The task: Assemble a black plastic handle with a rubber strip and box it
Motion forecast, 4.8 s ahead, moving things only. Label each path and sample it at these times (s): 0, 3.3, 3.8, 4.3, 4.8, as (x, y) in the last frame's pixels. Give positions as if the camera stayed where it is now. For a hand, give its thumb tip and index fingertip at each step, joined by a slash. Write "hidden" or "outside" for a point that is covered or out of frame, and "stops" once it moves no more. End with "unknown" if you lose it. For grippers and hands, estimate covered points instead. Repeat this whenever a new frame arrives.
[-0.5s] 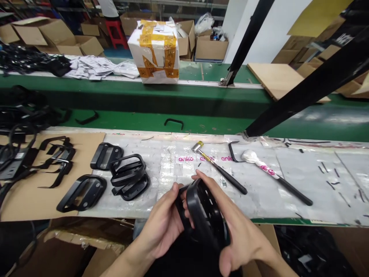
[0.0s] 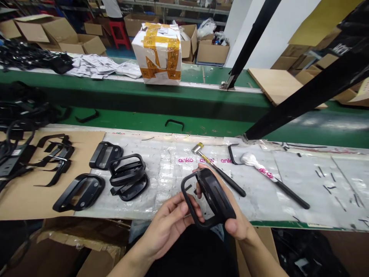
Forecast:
black plastic handle assembly: (209, 199) outside (100, 222) (125, 202) hidden
left hand: (188, 202)/(196, 205) outside/(136, 272) (90, 214)/(102, 215) (132, 202)/(129, 198) (131, 221)/(129, 218)

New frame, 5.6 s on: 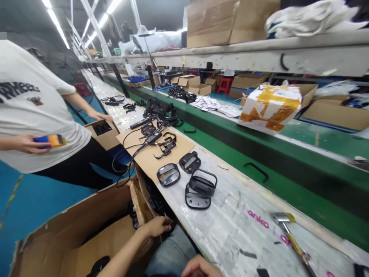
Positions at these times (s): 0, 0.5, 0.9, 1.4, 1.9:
black plastic handle assembly: (203, 182) (202, 184) (242, 178) (309, 234) (286, 219)
left hand: (168, 230)/(170, 229) (193, 199)/(189, 190) (208, 186)/(205, 174) (312, 212)/(294, 215) (289, 209)/(291, 213)

